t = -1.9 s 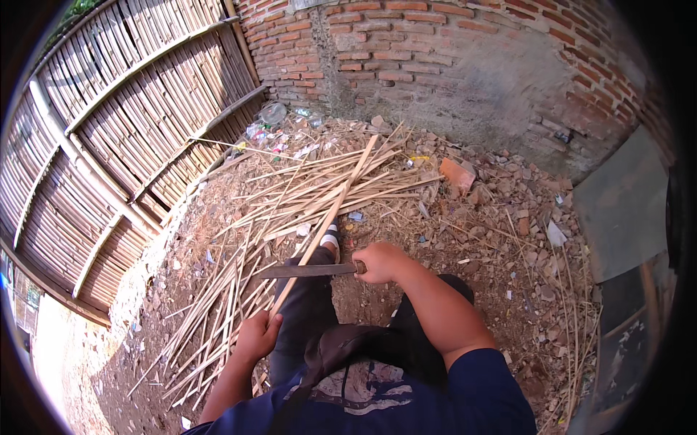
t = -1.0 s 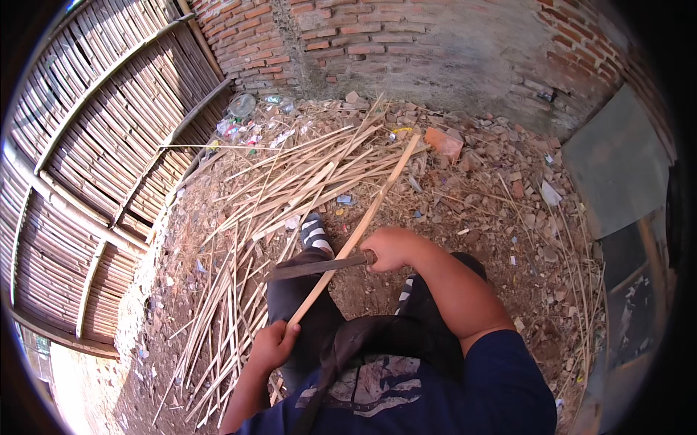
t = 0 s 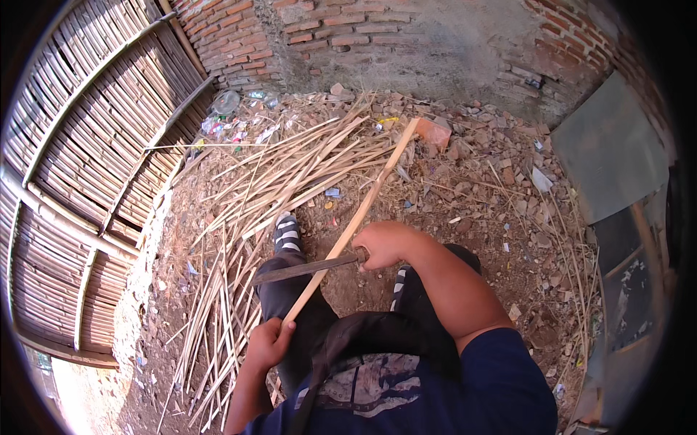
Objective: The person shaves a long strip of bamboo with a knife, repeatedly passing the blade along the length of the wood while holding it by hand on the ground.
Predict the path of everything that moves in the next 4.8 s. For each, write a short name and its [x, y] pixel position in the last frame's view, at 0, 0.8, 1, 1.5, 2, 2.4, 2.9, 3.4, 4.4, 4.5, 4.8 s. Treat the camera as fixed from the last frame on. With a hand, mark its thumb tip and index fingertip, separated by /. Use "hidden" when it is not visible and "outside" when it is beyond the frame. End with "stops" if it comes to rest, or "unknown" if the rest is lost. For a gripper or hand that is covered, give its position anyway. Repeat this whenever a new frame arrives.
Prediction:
long bamboo strip: [358, 217] [352, 214] [336, 200] [345, 213] [349, 212] [345, 213] [344, 212] [352, 218] stops
long-bladed knife: [311, 268] [335, 200] [311, 270] [314, 264] [320, 244] [331, 191] [331, 200] [322, 226] [319, 249] [328, 214] [329, 211]
right hand: [366, 270]/[365, 254] [379, 232]/[387, 222] [363, 271]/[363, 254] [368, 263]/[368, 249] [371, 254]/[376, 241] [372, 226]/[378, 215] [375, 229]/[381, 218] [373, 247]/[375, 234] [372, 260]/[370, 242] [375, 242]/[377, 226] [378, 237]/[379, 223]

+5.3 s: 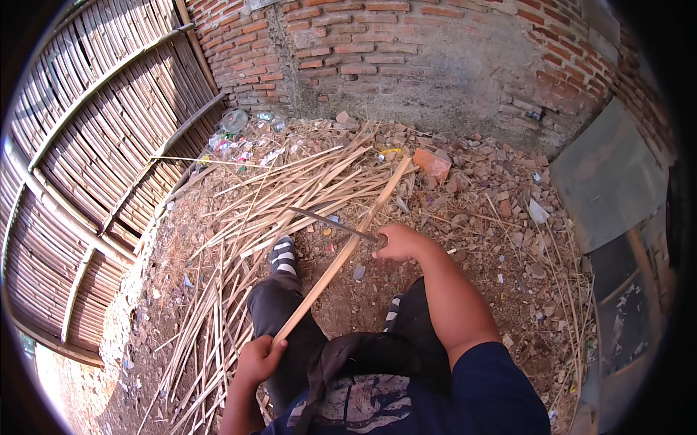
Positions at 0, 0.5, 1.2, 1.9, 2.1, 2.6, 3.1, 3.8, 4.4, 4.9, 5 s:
long-bladed knife: [338, 225] [324, 250] [325, 250] [332, 235] [323, 256] [328, 245] [334, 227] [326, 243] [329, 237] stops
right hand: [375, 258]/[380, 246] [369, 273]/[370, 258] [369, 275]/[367, 261] [374, 264]/[380, 253] [370, 275]/[372, 259] [374, 269]/[376, 254] [373, 260]/[378, 248] [372, 267]/[374, 253] [374, 264]/[379, 251] stops

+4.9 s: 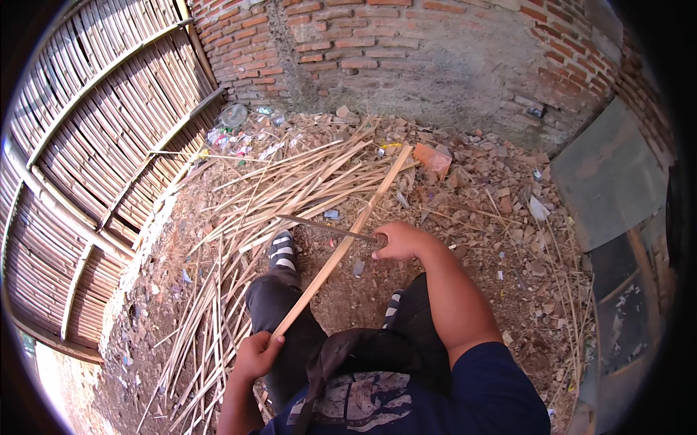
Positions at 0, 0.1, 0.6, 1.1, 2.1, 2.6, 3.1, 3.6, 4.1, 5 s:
long-bladed knife: [330, 228] [330, 230] [326, 241] [322, 252] [325, 243] [325, 243] [331, 231] [334, 225] [317, 258] [325, 246]
right hand: [375, 258]/[376, 243] [378, 259]/[378, 245] [374, 266]/[374, 251] [371, 272]/[369, 254] [374, 267]/[374, 253] [372, 268]/[373, 252] [377, 259]/[378, 244] [375, 257]/[379, 245] [367, 277]/[364, 258] [371, 270]/[372, 253]

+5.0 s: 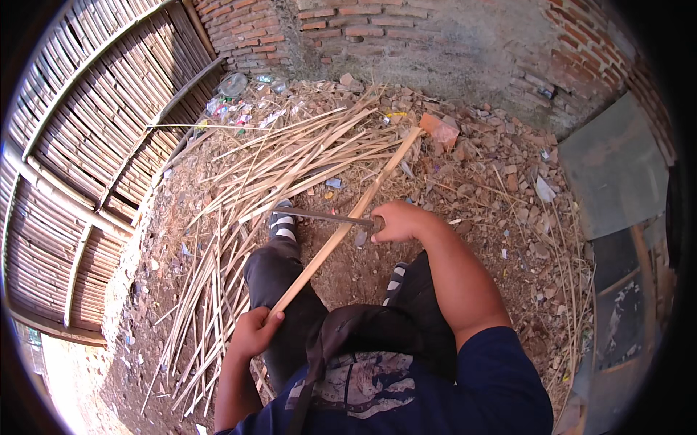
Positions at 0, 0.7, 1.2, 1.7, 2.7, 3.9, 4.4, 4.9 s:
long-bladed knife: [327, 216] [326, 216] [326, 217] [323, 213] [338, 193] [322, 219] [326, 214] [323, 219]
right hand: [375, 243]/[376, 225] [376, 242]/[376, 224] [376, 242]/[375, 223] [374, 241]/[375, 222] [381, 229]/[385, 216] [374, 241]/[375, 225] stops

